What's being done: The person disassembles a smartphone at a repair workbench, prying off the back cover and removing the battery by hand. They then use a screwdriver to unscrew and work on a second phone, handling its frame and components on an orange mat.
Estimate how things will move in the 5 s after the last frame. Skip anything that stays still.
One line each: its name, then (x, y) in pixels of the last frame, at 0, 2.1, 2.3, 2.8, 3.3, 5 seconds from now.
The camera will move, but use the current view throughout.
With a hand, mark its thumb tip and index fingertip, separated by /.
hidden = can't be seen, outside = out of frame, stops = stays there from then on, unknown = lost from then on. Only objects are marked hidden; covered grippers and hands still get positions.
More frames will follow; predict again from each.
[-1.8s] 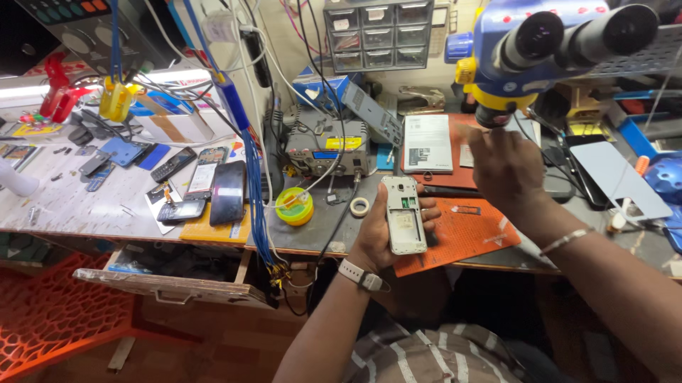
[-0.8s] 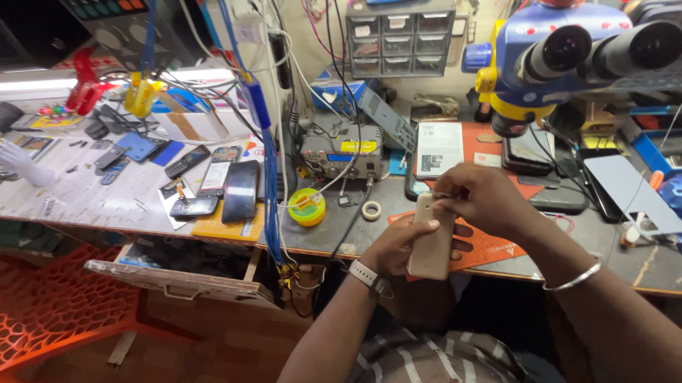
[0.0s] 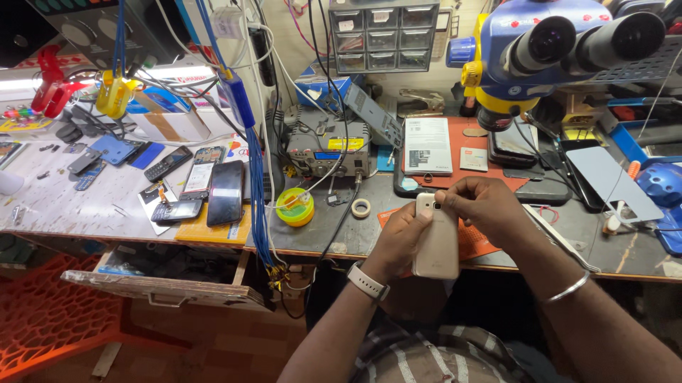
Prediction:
white phone body: (436, 236) outside hidden hidden hidden hidden
gold phone back cover: (437, 238) outside hidden hidden hidden hidden
left hand: (428, 210)/(441, 211) (434, 223)/(443, 222) (442, 224)/(444, 222) unknown
right hand: (439, 195)/(445, 203) outside unknown

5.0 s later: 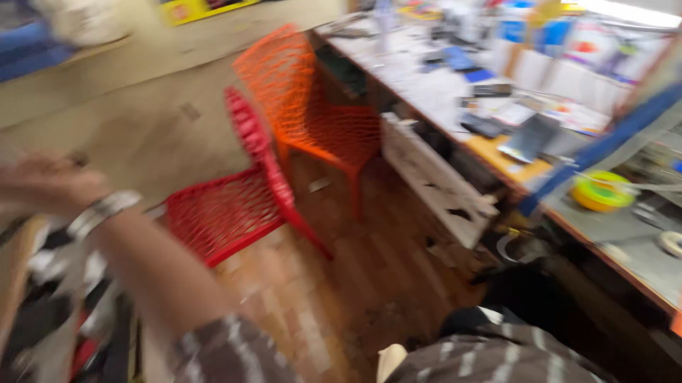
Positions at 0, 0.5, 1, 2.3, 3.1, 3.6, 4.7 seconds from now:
blue-edged touchscreen smartphone: hidden outside (491, 208) outside outside outside outside
left hand: outside outside (445, 200)/(463, 198) outside outside outside outside

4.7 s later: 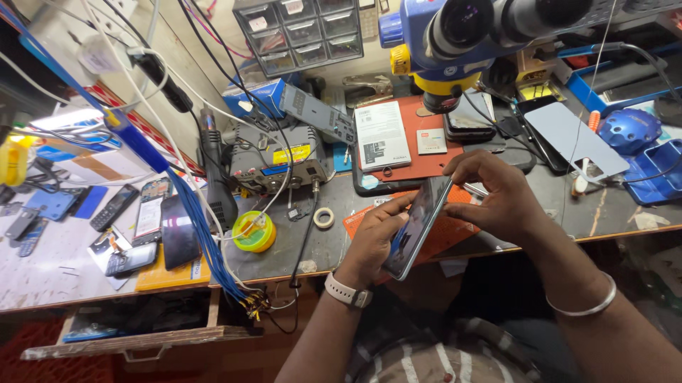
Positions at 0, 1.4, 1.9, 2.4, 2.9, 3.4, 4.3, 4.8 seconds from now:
blue-edged touchscreen smartphone: (418, 227) (414, 237) (418, 238) (416, 241) (417, 240) (416, 241) (351, 236) (371, 215)
left hand: (408, 219)/(424, 197) (407, 222)/(423, 202) (410, 223)/(426, 202) (410, 225)/(425, 204) (408, 225)/(423, 204) (406, 225)/(421, 203) (336, 241)/(323, 210) (384, 229)/(347, 195)
right hand: (443, 211)/(454, 181) (445, 231)/(443, 216) (446, 224)/(451, 226) (448, 231)/(444, 233) (429, 251)/(446, 238) (431, 252)/(435, 249) (394, 271)/(387, 260) (407, 251)/(404, 244)

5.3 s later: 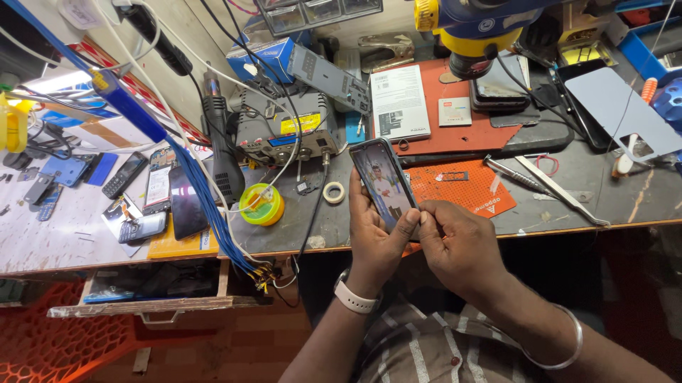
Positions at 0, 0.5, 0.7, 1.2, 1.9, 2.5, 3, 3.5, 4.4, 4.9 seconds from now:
blue-edged touchscreen smartphone: (385, 187) (377, 189) (374, 187) (382, 186) (409, 204) (414, 194) (415, 193) (414, 196) (439, 176) (431, 181)
silver precision screwdriver: (514, 176) (514, 176) (514, 176) (514, 176) (518, 171) (531, 151) (493, 159) (495, 161) (527, 144) (506, 148)
left hand: (416, 212)/(361, 162) (410, 211)/(376, 162) (404, 210)/(379, 161) (403, 210)/(378, 165) (402, 216)/(413, 179) (402, 209)/(402, 173) (405, 210)/(400, 173) (410, 209)/(401, 173) (452, 189)/(444, 169) (446, 178)/(444, 170)
right hand: (422, 215)/(419, 210) (409, 223)/(413, 213) (407, 221)/(410, 212) (410, 221)/(412, 215) (529, 191)/(538, 175) (534, 166)/(534, 155) (501, 187)/(505, 174) (496, 187)/(501, 174) (516, 174)/(520, 160) (501, 180)/(509, 166)

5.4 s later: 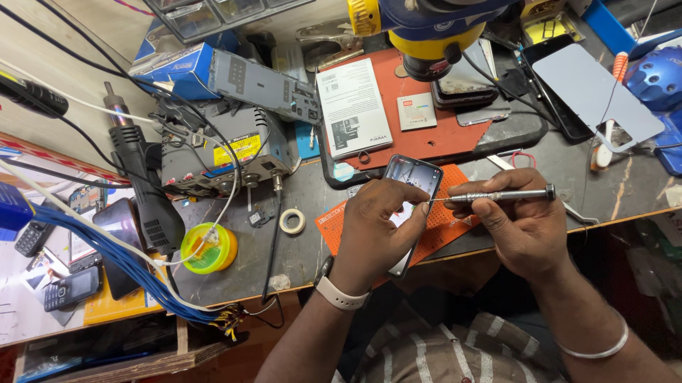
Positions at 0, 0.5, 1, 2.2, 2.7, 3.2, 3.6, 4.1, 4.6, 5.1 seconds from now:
silver precision screwdriver: (499, 196) (496, 196) (503, 181) (434, 207) (440, 194) (444, 188) (440, 196) (430, 199) (437, 196) (441, 194)
left hand: (424, 208)/(422, 202) (421, 208)/(418, 203) (416, 204)/(411, 203) (419, 203)/(413, 200) (421, 202)/(413, 198) (414, 199)/(410, 197) stops
right hand: (481, 205)/(488, 187) (479, 206)/(486, 188) (485, 190)/(475, 184) (443, 210)/(430, 193) (432, 204)/(437, 193) (425, 204)/(428, 194) (423, 201)/(432, 191) (423, 202)/(427, 188) (422, 200)/(427, 186) (427, 198)/(426, 187)

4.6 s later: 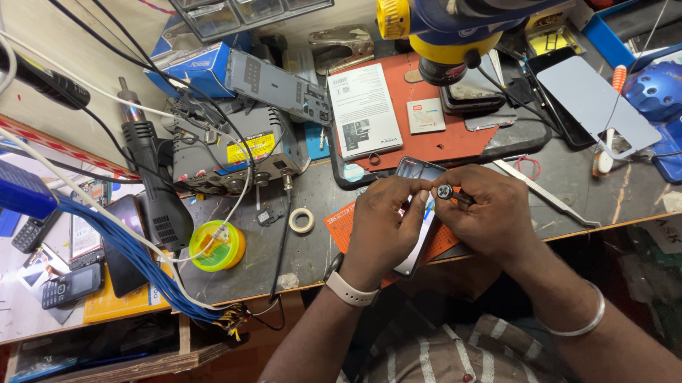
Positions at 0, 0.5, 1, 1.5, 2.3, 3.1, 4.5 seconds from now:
silver precision screwdriver: (450, 194) (453, 191) (467, 183) (473, 179) (473, 179) (480, 177) (458, 256)
left hand: (426, 193)/(427, 190) (430, 194)/(427, 191) (434, 205)/(431, 197) (436, 207)/(433, 200) (432, 209)/(428, 202) (427, 210)/(422, 208) (413, 203)/(414, 205)
right hand: (434, 198)/(440, 183) (440, 195)/(438, 185) (443, 200)/(438, 202) (448, 206)/(442, 203) (445, 200)/(440, 201) (461, 188)/(449, 207) (443, 251)/(434, 237)

